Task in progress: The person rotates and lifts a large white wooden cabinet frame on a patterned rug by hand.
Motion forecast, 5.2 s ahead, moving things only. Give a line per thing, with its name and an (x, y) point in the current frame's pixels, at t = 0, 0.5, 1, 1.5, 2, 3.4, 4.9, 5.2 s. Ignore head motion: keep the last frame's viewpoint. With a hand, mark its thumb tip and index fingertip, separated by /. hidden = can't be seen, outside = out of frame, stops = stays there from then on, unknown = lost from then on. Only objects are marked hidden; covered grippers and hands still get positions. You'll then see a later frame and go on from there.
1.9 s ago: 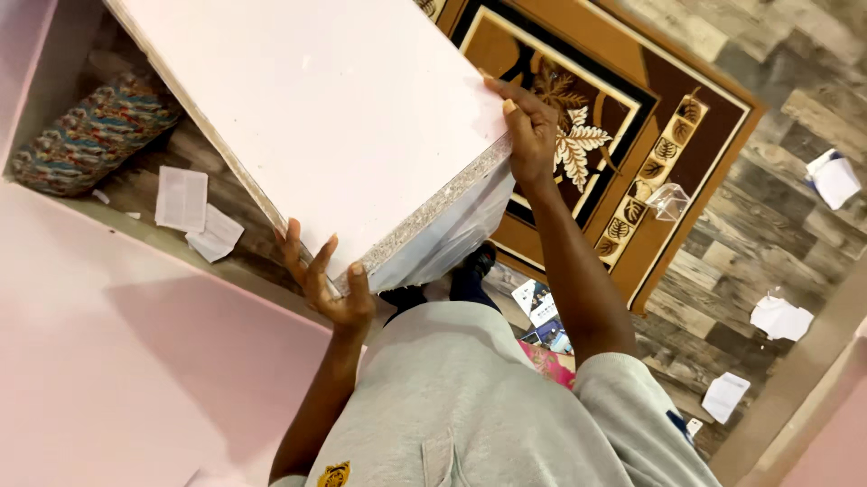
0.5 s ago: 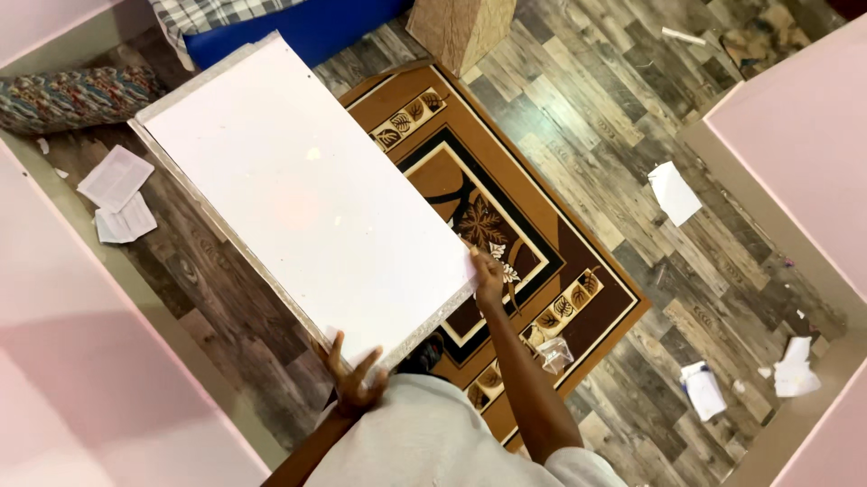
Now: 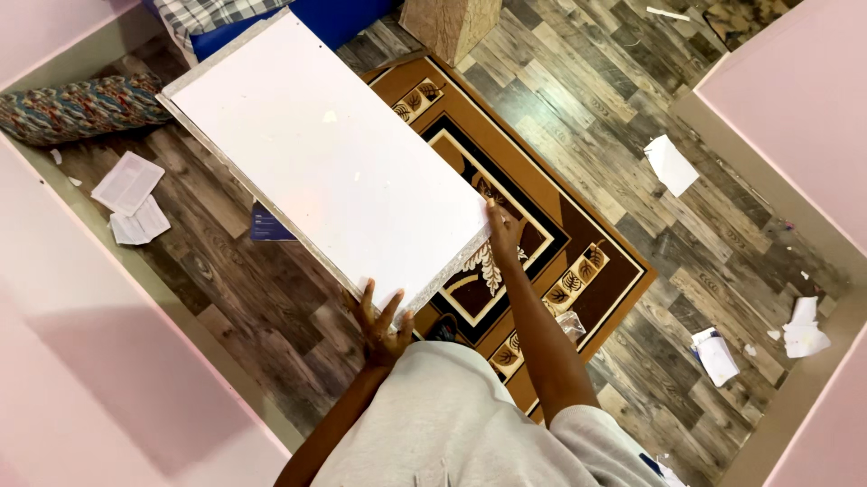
large white wooden cabinet: (329, 165) (329, 160) (353, 176) (366, 172) (346, 166) (361, 172) (469, 317) (466, 310)
left hand: (409, 312)/(401, 294) (405, 312)/(396, 292) (405, 303)/(386, 283) (411, 290)/(381, 276) (428, 267)/(390, 251) (374, 251)/(357, 263) (462, 412)/(403, 389) (464, 456)/(418, 426)
right hand: (491, 205)/(482, 206) (492, 197)/(491, 217) (488, 202)/(474, 194) (487, 199)/(471, 188) (488, 203)/(476, 207) (455, 189)/(449, 174) (564, 365)/(566, 329) (568, 400)/(555, 380)

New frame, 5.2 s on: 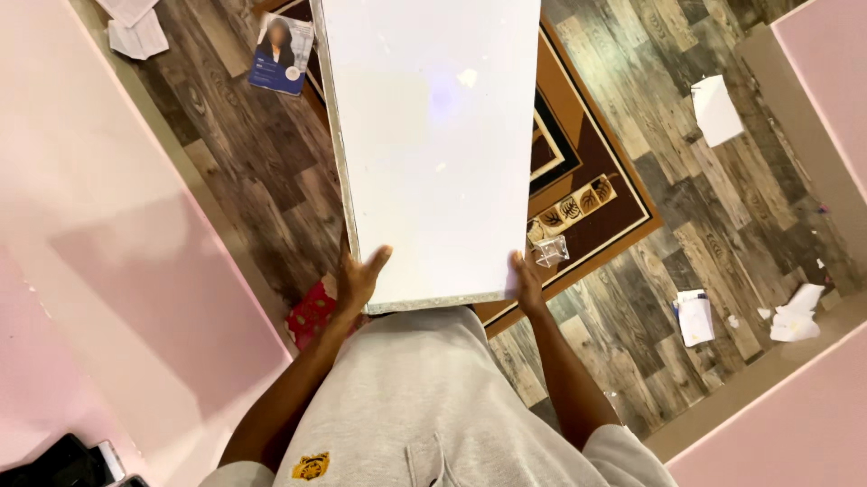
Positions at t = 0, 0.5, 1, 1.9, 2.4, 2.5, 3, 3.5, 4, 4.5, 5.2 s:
large white wooden cabinet: (433, 119) (426, 130) (427, 159) (413, 188) (422, 149) (422, 139) (428, 170) (468, 175) (512, 161) (574, 161) (646, 82)
left hand: (392, 250)/(353, 215) (388, 281)/(360, 252) (366, 308)/(335, 269) (338, 301)/(345, 310) (347, 233)/(339, 208) (360, 224)/(342, 195) (379, 251)/(368, 239) (404, 245)/(386, 210) (430, 216)/(400, 148) (474, 164)/(465, 116) outside
right hand: (520, 254)/(515, 242) (510, 284)/(507, 269) (487, 309)/(487, 302) (477, 316)/(483, 309) (485, 296)/(487, 296) (486, 292)/(488, 292) (491, 309)/(496, 302) (498, 315)/(504, 310) (491, 311)/(492, 308) (485, 294)/(496, 299) (542, 146)/(558, 173)

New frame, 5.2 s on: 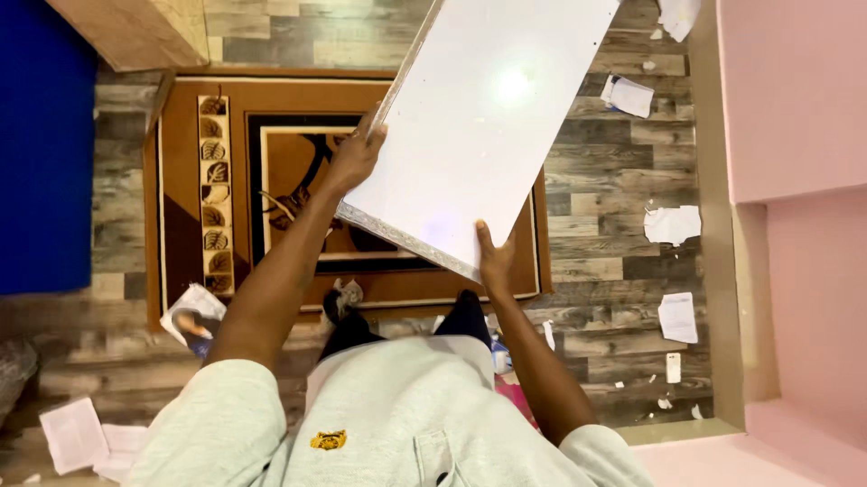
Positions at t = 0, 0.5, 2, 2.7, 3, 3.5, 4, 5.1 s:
large white wooden cabinet: (481, 111) (405, 39) (411, 32) (420, 32) (416, 32) (420, 26) outside outside
left hand: (384, 126)/(375, 103) (279, 64)/(277, 64) (315, 89)/(304, 73) (296, 118)/(289, 87) (285, 122)/(284, 98) (299, 108)/(300, 91) outside outside
right hand: (480, 221)/(501, 211) (385, 148)/(435, 142) (407, 164)/(427, 180) (407, 180)/(432, 182) (415, 191)/(435, 184) (443, 193)/(449, 184) (512, 85)/(540, 76) outside

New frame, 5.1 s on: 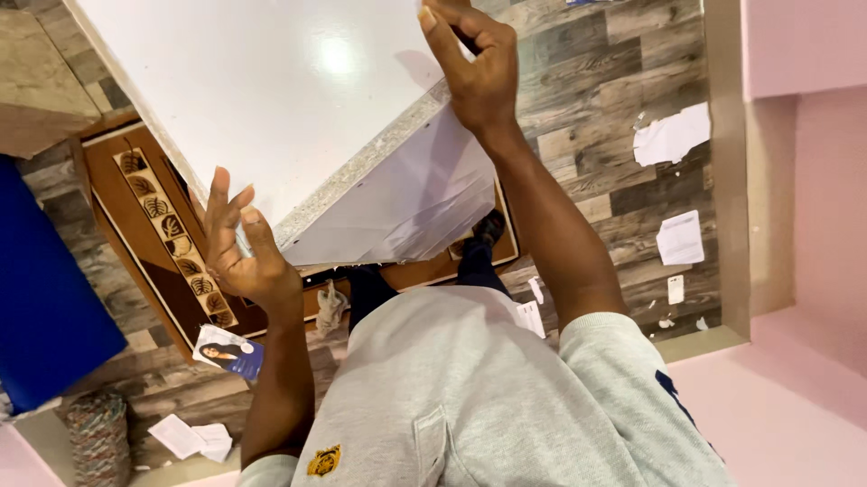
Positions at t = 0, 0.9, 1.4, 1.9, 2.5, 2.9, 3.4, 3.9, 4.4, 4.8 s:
large white wooden cabinet: (284, 74) (397, 66) (451, 56) (499, 63) (567, 52) (594, 53) (580, 57) (587, 69) (600, 49) (597, 52)
left hand: (253, 208)/(256, 192) (476, 195)/(470, 190) (594, 162)/(589, 157) (671, 133)/(666, 132) (705, 136)/(688, 131) (706, 134)/(689, 129) (708, 132)/(696, 128) (706, 139)/(699, 131) (701, 142)/(689, 134) (702, 132)/(681, 135)
right hand: (427, 23)/(417, 11) outside outside outside outside outside outside outside outside outside

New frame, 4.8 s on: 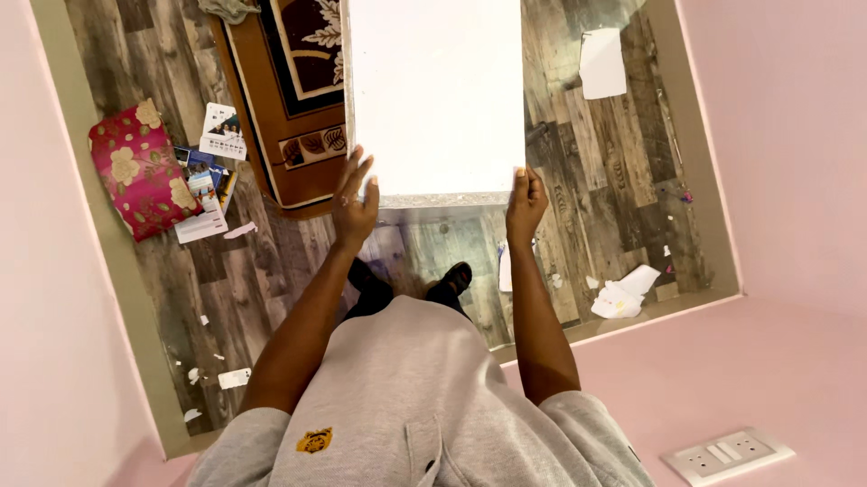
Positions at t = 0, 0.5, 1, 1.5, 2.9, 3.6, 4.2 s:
large white wooden cabinet: (433, 70) (410, 50) (400, 38) (398, 29) outside outside outside
left hand: (374, 180)/(372, 158) (368, 214)/(359, 177) (335, 217)/(333, 174) (256, 153)/(255, 148) outside outside outside
right hand: (522, 171)/(518, 165) (444, 193)/(473, 179) (327, 176)/(357, 147) (295, 71)/(337, 33) outside outside outside

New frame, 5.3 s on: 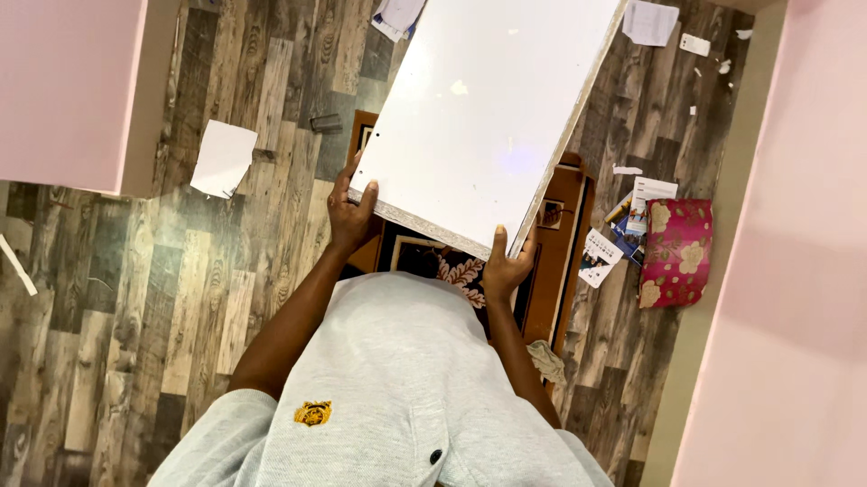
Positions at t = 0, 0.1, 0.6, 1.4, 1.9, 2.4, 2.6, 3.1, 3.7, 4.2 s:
large white wooden cabinet: (494, 97) (494, 99) (511, 62) outside outside outside outside outside outside (395, 12)
left hand: (375, 185)/(362, 157) (374, 181)/(362, 158) (385, 178)/(372, 145) (380, 64)/(376, 39) (337, 6)/outside outside (282, 6)/outside (276, 5)/outside outside outside
right hand: (500, 228)/(531, 217) (500, 231)/(533, 221) (507, 253)/(539, 230) (477, 177)/(525, 165) (439, 157)/(477, 150) (377, 140)/(406, 138) (372, 139)/(393, 134) (375, 154)/(408, 158) (368, 139)/(399, 136) (358, 129)/(394, 129)

